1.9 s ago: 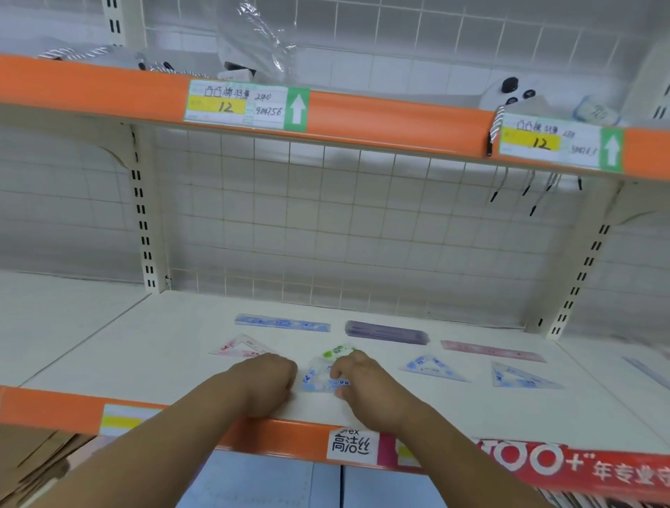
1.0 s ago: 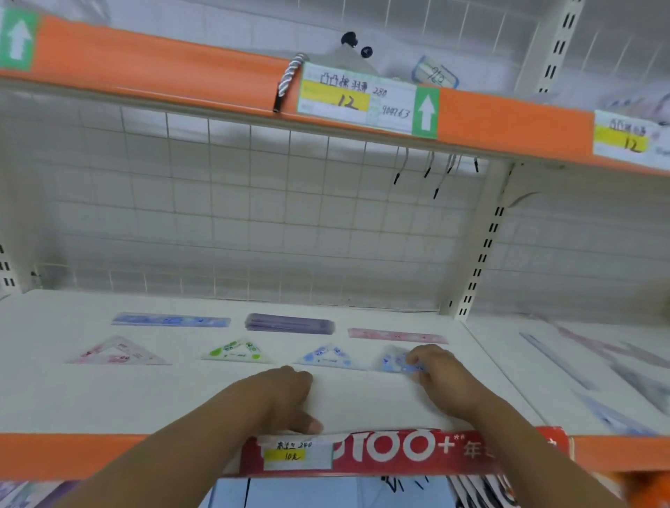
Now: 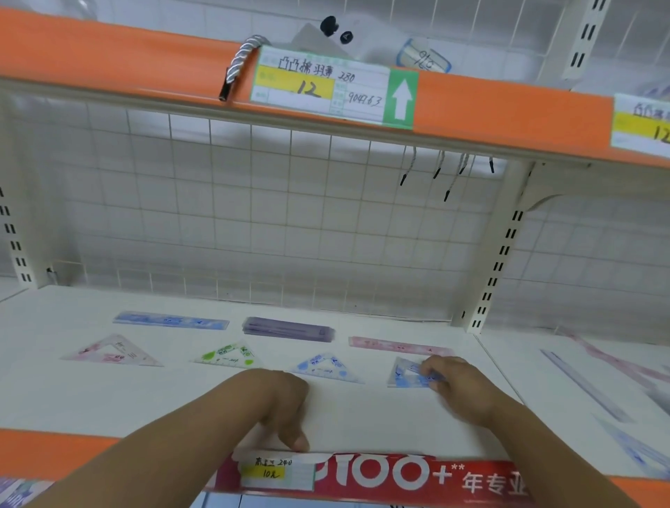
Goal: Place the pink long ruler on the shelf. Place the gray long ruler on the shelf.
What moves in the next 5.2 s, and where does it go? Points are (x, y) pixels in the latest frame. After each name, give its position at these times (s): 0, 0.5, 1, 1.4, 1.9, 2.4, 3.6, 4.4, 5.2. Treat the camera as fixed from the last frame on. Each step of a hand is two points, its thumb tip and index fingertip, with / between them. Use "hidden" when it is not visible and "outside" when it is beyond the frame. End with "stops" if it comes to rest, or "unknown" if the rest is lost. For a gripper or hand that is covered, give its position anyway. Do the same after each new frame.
translucent gray long ruler: (586, 385) (586, 385) (586, 385) (586, 385) (586, 385) (586, 385) (588, 391) (603, 376) (607, 376)
clear gray set square: outside outside outside outside outside outside outside (664, 416) outside
left hand: (308, 441)/(293, 408) (308, 442)/(293, 409) (316, 410)/(302, 397) (317, 443)/(303, 426) (438, 507)/(418, 486) outside (594, 372)/(565, 360) (593, 388)/(577, 377) (623, 384)/(589, 375)
right hand: (430, 378)/(421, 377) (401, 374)/(416, 392) (394, 401)/(422, 431) (403, 460)/(430, 490) outside outside outside outside outside

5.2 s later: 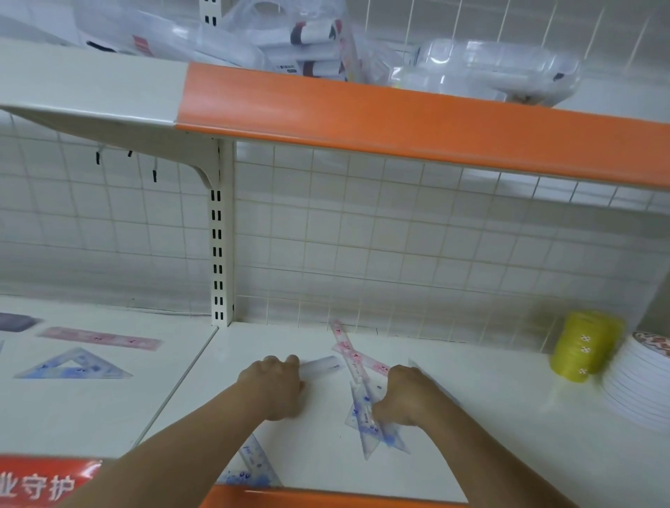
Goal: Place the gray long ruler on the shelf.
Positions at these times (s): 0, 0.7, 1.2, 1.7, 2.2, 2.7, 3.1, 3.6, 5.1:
translucent gray long ruler: (307, 370) (305, 369) (249, 386) outside outside outside outside outside outside
clear gray set square: (368, 403) (368, 376) (321, 393) (153, 415) outside outside outside outside hidden
left hand: (303, 377)/(286, 369) (290, 367)/(275, 353) (233, 385)/(218, 370) outside outside outside outside outside outside
right hand: (375, 414)/(390, 402) (380, 398)/(378, 371) (339, 410)/(342, 403) (149, 444)/(165, 400) outside outside outside outside outside

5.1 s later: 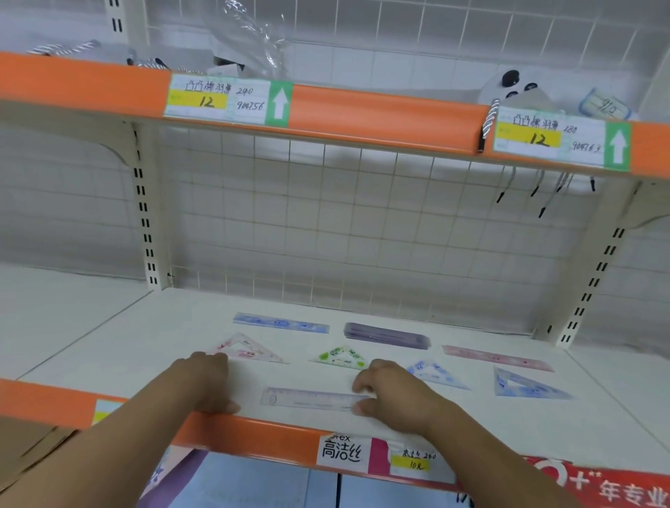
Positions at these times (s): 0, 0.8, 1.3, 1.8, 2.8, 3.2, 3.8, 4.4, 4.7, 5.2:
translucent gray long ruler: (317, 400) (336, 360) (384, 325) (382, 332) (378, 333) (380, 332) (386, 335) stops
clear gray set square: hidden (434, 417) (434, 417) (434, 417) (434, 417) (434, 417) (434, 417) (422, 415) (416, 417) (365, 384)
left hand: (242, 403)/(223, 363) (287, 415)/(277, 375) (299, 417)/(288, 378) (297, 418)/(287, 380) (298, 417)/(287, 377) (298, 418)/(287, 378) (327, 416)/(312, 379) (326, 418)/(313, 384) (326, 416)/(312, 383) (292, 402)/(274, 373)
right hand: (349, 403)/(347, 381) (356, 364)/(355, 349) (403, 333)/(406, 325) (395, 316)/(393, 310) (387, 335)/(390, 335) (385, 334)/(390, 316) (426, 393)/(452, 393) (429, 416)/(429, 399) (424, 419)/(425, 423) (362, 392)/(370, 382)

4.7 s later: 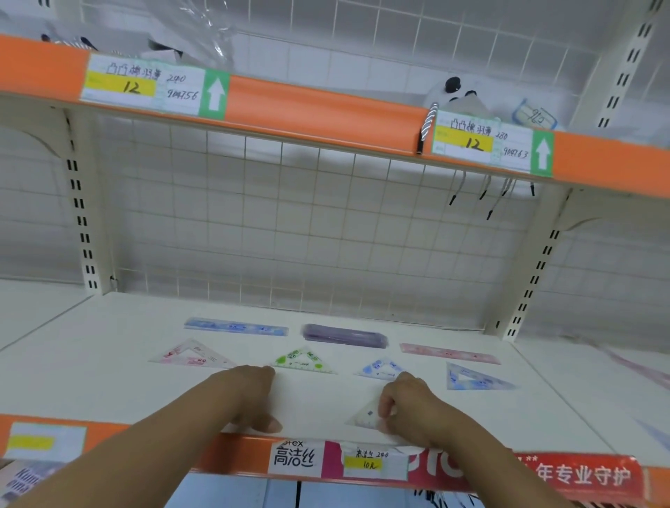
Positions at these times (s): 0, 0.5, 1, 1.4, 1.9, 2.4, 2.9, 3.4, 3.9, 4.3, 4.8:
clear gray set square: (372, 416) (322, 386) (238, 360) (159, 328) (133, 339) (123, 337) (123, 335) (127, 335) (127, 335) (127, 335) hidden
left hand: (280, 422)/(267, 389) (244, 409)/(226, 380) (192, 403)/(166, 381) (119, 375)/(100, 354) (87, 371)/(84, 352) (85, 371)/(90, 349) (76, 374)/(70, 359) (123, 396)/(116, 381) (169, 370)/(170, 372) (342, 401)/(336, 400) (547, 460)/(528, 454)
right hand: (378, 418)/(379, 422) (318, 395)/(326, 384) (229, 372)/(236, 359) (152, 338)/(163, 326) (138, 328)/(137, 332) (120, 341)/(123, 347) (131, 331)/(141, 333) (142, 370)/(166, 369) (211, 369)/(229, 377) (378, 397)/(396, 416) (582, 471)/(623, 496)

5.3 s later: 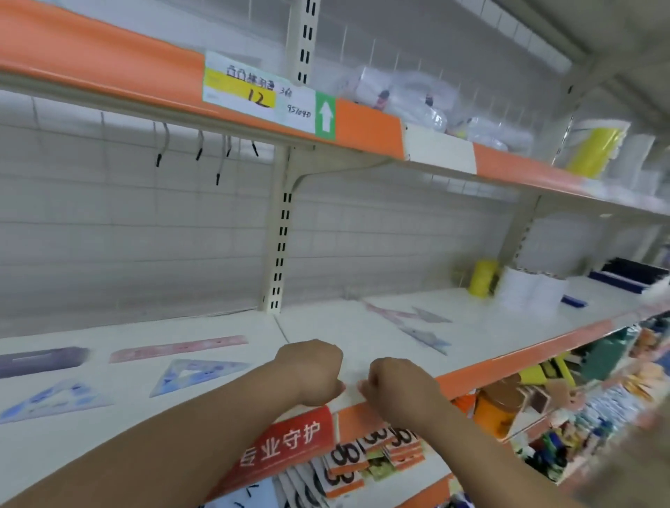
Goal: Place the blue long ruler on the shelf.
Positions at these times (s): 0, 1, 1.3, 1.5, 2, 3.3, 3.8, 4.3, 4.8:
blue patterned set square: (385, 380) (385, 380) (385, 380) (388, 383) (386, 364) (401, 376) (397, 360) (399, 371) (398, 369)
clear gray set square: (425, 338) (425, 338) (425, 338) (426, 341) (424, 341) (411, 332) stops
left hand: (348, 375)/(331, 369) (394, 324)/(379, 323) (403, 359)/(374, 349) (397, 378)/(362, 355) (391, 359)/(362, 351) (372, 357)/(380, 360) (393, 355)/(377, 349) (401, 353)/(387, 352) (406, 375)/(376, 363)
right hand: (361, 375)/(379, 389) (428, 309)/(430, 316) (427, 332)/(444, 328) (424, 345)/(433, 333) (425, 350)/(425, 333) (425, 336)/(403, 313) (424, 335)/(405, 314) (424, 335)/(417, 322) (422, 334)/(411, 318)

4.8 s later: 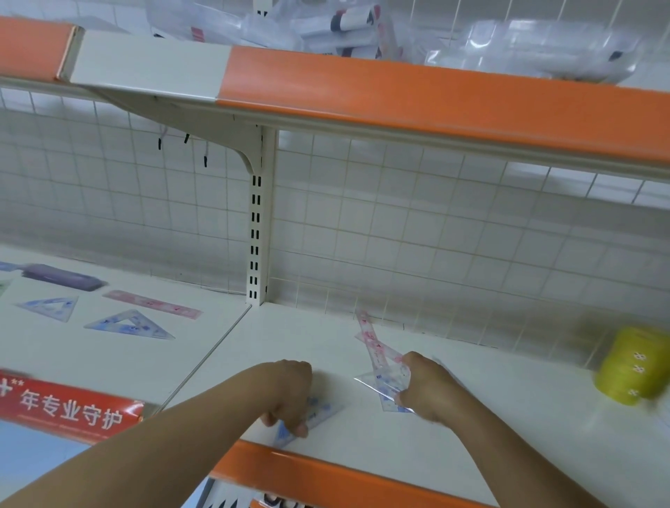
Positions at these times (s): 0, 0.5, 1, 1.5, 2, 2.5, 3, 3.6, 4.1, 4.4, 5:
blue patterned set square: (305, 419) (334, 414) (346, 429) (342, 420) (312, 357) (184, 343) outside outside outside outside outside
clear gray set square: (388, 384) (386, 383) (386, 381) (388, 383) (374, 355) (277, 332) (58, 327) outside outside outside outside
left hand: (307, 432)/(290, 398) (311, 407)/(310, 400) (357, 442)/(335, 391) (330, 388)/(333, 380) (322, 368)/(300, 334) (184, 357)/(180, 302) outside outside outside outside outside
right hand: (397, 396)/(403, 367) (397, 394)/(401, 364) (396, 394)/(400, 363) (400, 390)/(398, 357) (372, 354)/(392, 361) (250, 338)/(283, 336) (2, 333)/(86, 316) outside outside outside outside

